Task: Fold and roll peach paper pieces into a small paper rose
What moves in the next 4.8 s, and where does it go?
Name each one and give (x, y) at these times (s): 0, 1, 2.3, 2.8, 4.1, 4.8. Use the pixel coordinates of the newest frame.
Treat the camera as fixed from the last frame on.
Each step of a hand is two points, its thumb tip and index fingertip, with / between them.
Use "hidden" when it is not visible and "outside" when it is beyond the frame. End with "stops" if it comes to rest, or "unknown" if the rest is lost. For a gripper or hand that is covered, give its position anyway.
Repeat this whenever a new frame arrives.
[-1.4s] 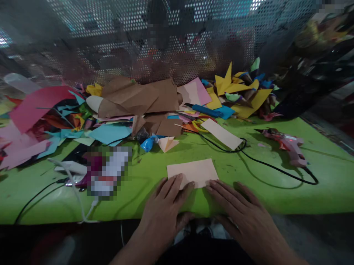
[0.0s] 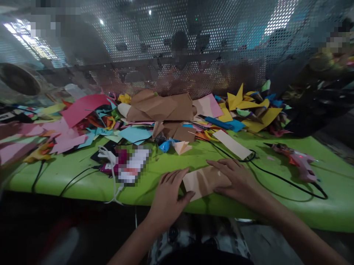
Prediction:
peach paper sheet: (204, 182) (214, 185) (207, 185) (203, 181) (196, 138) (206, 147)
left hand: (191, 190)/(189, 170) (202, 178)/(203, 170) (197, 175)/(199, 165) (198, 183)/(202, 177) (199, 148)/(196, 148) (198, 140)/(194, 148)
right hand: (217, 183)/(208, 162) (237, 171)/(236, 175) (221, 182)/(210, 178) (215, 173)/(221, 174) (205, 139)/(206, 141) (207, 136)/(206, 137)

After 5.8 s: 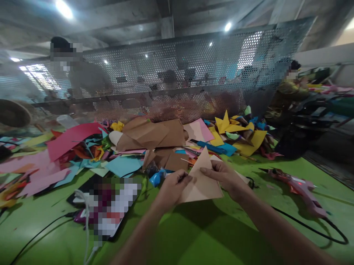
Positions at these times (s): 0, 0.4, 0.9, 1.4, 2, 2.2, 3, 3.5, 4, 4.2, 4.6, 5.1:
peach paper sheet: (201, 180) (217, 159) (212, 166) (194, 168) (197, 168) (200, 169) (203, 175) (203, 168) (203, 169) (203, 168) (204, 168) (208, 165)
left hand: (192, 176)/(189, 184) (172, 162)/(170, 169) (173, 165)/(179, 168) (180, 170)/(179, 176) (181, 172)/(181, 176) (181, 173)/(182, 176) (187, 173)/(189, 176) (186, 173)/(191, 170) (187, 172)/(192, 168) (189, 173)/(192, 171) (188, 176)/(190, 173) (194, 176)/(203, 171)
right hand: (200, 168)/(201, 170) (221, 149)/(224, 148) (214, 154)/(214, 153) (208, 158)/(205, 153) (201, 167)/(200, 168) (198, 174)/(198, 173) (194, 175)/(194, 177) (192, 174)/(197, 179) (191, 178)/(194, 177) (193, 177)/(196, 176) (192, 176)/(195, 177) (191, 174)/(198, 179)

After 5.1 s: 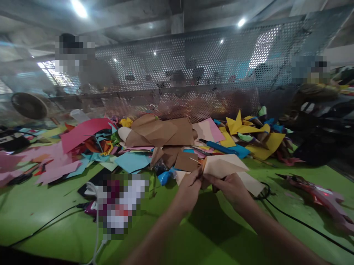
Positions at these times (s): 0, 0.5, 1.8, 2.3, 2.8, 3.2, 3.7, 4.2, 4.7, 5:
peach paper sheet: (221, 166) (223, 166) (224, 170) (218, 169) (218, 171) (220, 173) (217, 180) (217, 180) (214, 179) (213, 180)
left hand: (205, 177)/(215, 172) (200, 168)/(211, 163) (207, 182)/(213, 166) (199, 178)/(205, 164) (209, 187)/(217, 172) (200, 183)/(209, 169) (202, 186)/(216, 177) (204, 176)/(205, 185) (193, 169)/(196, 173) (197, 175)/(198, 181)
right hand: (203, 175)/(209, 180) (206, 175)/(204, 175) (205, 174)/(203, 170) (224, 159)/(219, 162) (223, 159)/(222, 161) (222, 160)/(227, 144) (214, 172)/(216, 175) stops

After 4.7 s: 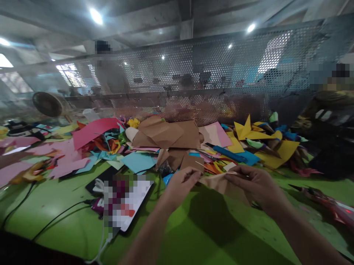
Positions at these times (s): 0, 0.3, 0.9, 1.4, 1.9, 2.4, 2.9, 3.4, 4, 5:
peach paper sheet: (222, 185) (221, 186) (221, 194) (221, 196) (218, 185) (214, 176) (218, 191) (223, 180) (219, 195) (216, 177)
left hand: (200, 173)/(203, 177) (204, 180)/(205, 186) (207, 182)/(209, 189) (210, 183)/(207, 192) (202, 176)/(198, 186) (197, 170)/(197, 181) (208, 183)/(207, 188) (194, 169)/(197, 172) (208, 183)/(207, 189) (198, 171)/(196, 179)
right hand: (225, 175)/(227, 178) (222, 177)/(224, 179) (218, 182)/(218, 184) (217, 180)/(217, 183) (228, 170)/(228, 164) (221, 173)/(223, 174) (217, 177)/(216, 181) (230, 170)/(229, 172) (216, 180)/(214, 182) (225, 173)/(219, 167)

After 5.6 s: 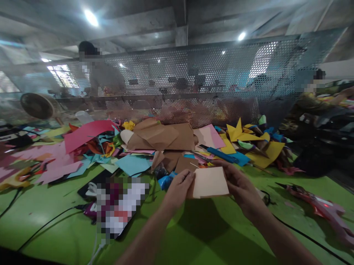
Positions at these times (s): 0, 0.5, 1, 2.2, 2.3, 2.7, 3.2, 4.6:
peach paper sheet: (210, 183) (214, 190) (210, 192) (211, 193) (210, 192) (209, 191) (211, 188) (209, 196)
left hand: (196, 172)/(193, 182) (201, 177)/(198, 187) (204, 183)/(205, 173) (198, 183)/(201, 180) (197, 182)/(200, 180) (197, 179)/(197, 179) (193, 181)/(198, 181) (195, 187)/(203, 188)
right hand: (217, 179)/(212, 164) (218, 186)/(210, 181) (215, 181)/(208, 179) (222, 176)/(222, 175) (222, 174)/(221, 171) (224, 173)/(225, 171) (226, 165)/(218, 169) (230, 162)/(224, 166)

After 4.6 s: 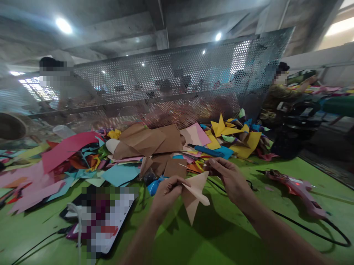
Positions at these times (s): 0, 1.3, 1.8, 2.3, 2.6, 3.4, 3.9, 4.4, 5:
peach paper sheet: (194, 194) (191, 193) (196, 201) (199, 193) (192, 191) (193, 178) (198, 183) (194, 188) (188, 190)
left hand: (181, 188)/(189, 187) (177, 187)/(186, 188) (183, 189)/(193, 189) (186, 187)/(194, 188) (180, 184)/(187, 184) (184, 178)/(191, 174) (188, 181)/(188, 168) (187, 179)/(188, 181) (181, 177)/(184, 181)
right hand: (209, 159)/(206, 163) (201, 170)/(203, 173) (193, 177)/(196, 180) (201, 166)/(208, 176) (213, 156)/(213, 164) (196, 173)/(196, 176) (197, 172)/(202, 171) (199, 170)/(203, 171) (195, 178)/(196, 179)

